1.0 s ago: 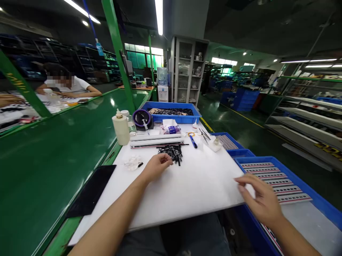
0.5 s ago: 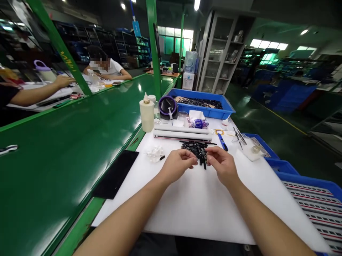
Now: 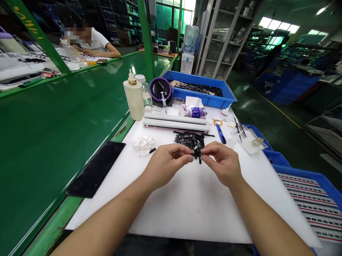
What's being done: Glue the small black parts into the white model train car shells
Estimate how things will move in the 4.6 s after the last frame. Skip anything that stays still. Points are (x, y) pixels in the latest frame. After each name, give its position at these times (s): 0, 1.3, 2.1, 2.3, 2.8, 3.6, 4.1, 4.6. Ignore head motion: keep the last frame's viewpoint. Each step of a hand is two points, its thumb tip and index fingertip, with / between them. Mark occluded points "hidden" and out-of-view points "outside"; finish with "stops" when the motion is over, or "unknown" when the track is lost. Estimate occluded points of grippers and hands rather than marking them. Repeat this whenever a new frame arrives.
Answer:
small black plastic part: (197, 153) (198, 157) (197, 155) (198, 153) (199, 157) (188, 171) stops
left hand: (194, 157)/(192, 155) (197, 162)/(195, 158) (197, 161)/(196, 157) (193, 157)/(195, 153) (196, 162)/(199, 162) (191, 150)/(187, 139) (195, 155)/(191, 153) (194, 161)/(195, 161)
right hand: (202, 157)/(202, 153) (206, 160)/(210, 165) (214, 154)/(208, 154) (206, 153)/(201, 152) (204, 155)/(205, 157) (191, 166)/(188, 165) (198, 157)/(196, 150) (202, 157)/(198, 157)

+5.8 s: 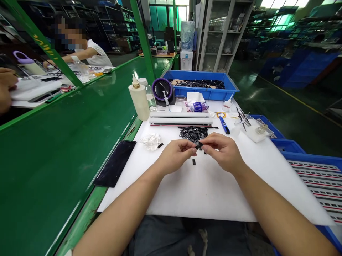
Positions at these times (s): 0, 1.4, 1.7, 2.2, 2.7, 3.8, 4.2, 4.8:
small black plastic part: (198, 146) (202, 145) (199, 145) (201, 162) (197, 163) stops
left hand: (197, 151)/(197, 151) (202, 151)/(201, 153) (197, 148)/(197, 151) (158, 143)/(160, 145) (187, 145)/(185, 148) (192, 151)/(196, 155) (194, 149)/(196, 152) (195, 148)/(196, 152)
right hand: (203, 148)/(199, 143) (205, 139)/(206, 145) (203, 148)/(202, 153) (202, 160)/(203, 164) (202, 149)/(202, 153) (202, 146)/(204, 146) (208, 145)/(208, 146) (208, 142)/(204, 139)

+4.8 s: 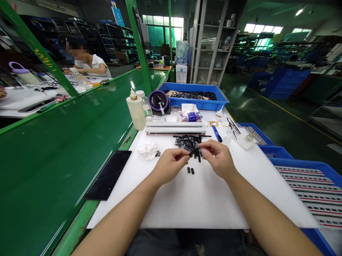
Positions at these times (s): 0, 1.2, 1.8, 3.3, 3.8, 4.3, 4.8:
small black plastic part: (193, 151) (192, 157) (195, 154) (196, 170) stops
small black plastic part: hidden hidden hidden (192, 152) (196, 157) (197, 153) (201, 169)
left hand: (190, 157)/(191, 160) (193, 158)/(194, 162) (192, 156)/(193, 157) (191, 154)/(190, 157) (193, 161)/(195, 162) (184, 150)/(185, 153) (190, 153)/(188, 153)
right hand: (202, 150)/(198, 148) (197, 161)/(193, 164) (198, 151)/(199, 154) (195, 156)/(193, 152) (200, 155)/(198, 154) (198, 155)/(199, 156) (203, 160)/(202, 162)

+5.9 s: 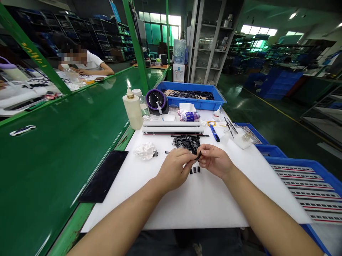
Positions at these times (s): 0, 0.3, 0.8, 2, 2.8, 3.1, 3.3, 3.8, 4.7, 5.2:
small black plastic part: (198, 156) (197, 157) (194, 153) (203, 169) stops
small black plastic part: hidden hidden hidden (188, 156) (193, 153) (197, 158) (198, 152) (206, 166) stops
left hand: (195, 160)/(199, 161) (193, 161)/(197, 163) (194, 157)/(196, 159) (187, 149)/(186, 150) (193, 156)/(192, 158) (196, 161)/(196, 164) (191, 154)/(191, 156) (167, 148)/(167, 151) (179, 152)/(177, 150) (182, 152)/(181, 154)
right hand: (202, 151)/(201, 153) (198, 155)/(201, 158) (199, 148)/(201, 152) (204, 160)/(208, 163) (198, 152)/(196, 151) (200, 154)/(200, 156) (200, 152)/(201, 154) (210, 162)/(207, 164) (206, 162)/(206, 163) (206, 152)/(207, 156)

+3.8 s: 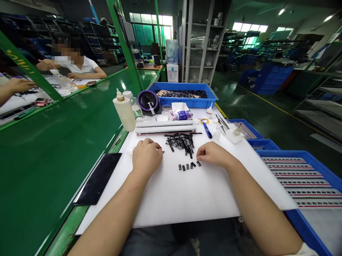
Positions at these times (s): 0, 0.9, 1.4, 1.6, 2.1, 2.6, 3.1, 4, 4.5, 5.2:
black plastic strip: hidden hidden hidden hidden hidden (170, 148) (173, 151) (183, 151) (183, 157) (181, 157)
left hand: (159, 148)/(160, 150) (171, 151)/(169, 150) (174, 150)/(174, 153) (173, 150)/(173, 153) (174, 155)/(173, 157) (161, 145)/(166, 145) (168, 152)/(172, 153) (181, 156)/(184, 160) (182, 161)/(183, 167) (181, 158)/(184, 163)
right hand: (201, 158)/(198, 161) (196, 159)/(197, 160) (197, 149)/(197, 152) (197, 149)/(197, 152) (198, 148)/(198, 151) (196, 145)/(199, 152) (194, 146)/(197, 154) (186, 149)/(188, 148) (188, 157)/(191, 160) (189, 152)/(190, 154)

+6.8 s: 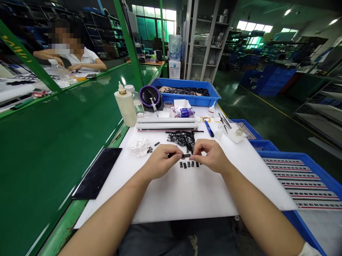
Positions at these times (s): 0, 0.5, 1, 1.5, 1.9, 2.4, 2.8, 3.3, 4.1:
blue utility knife: (209, 128) (209, 128) (203, 132) (196, 136) (190, 140) (188, 140) (184, 148) (179, 153) (177, 154)
black plastic strip: (184, 156) (178, 147) (174, 150) (167, 152) (169, 153) (166, 147) stops
left hand: (182, 154)/(184, 161) (180, 149)/(182, 146) (175, 152)/(175, 150) (162, 152)/(166, 155) (164, 149)/(167, 151) (162, 146)/(163, 147) (165, 147)/(165, 143) stops
right hand: (189, 159)/(196, 158) (209, 134)/(205, 130) (195, 125)/(199, 123) (193, 116)/(196, 117) (190, 144)/(187, 141) (191, 144)/(196, 153) (191, 155)/(186, 153) (186, 160)/(179, 150) (189, 167)/(179, 152)

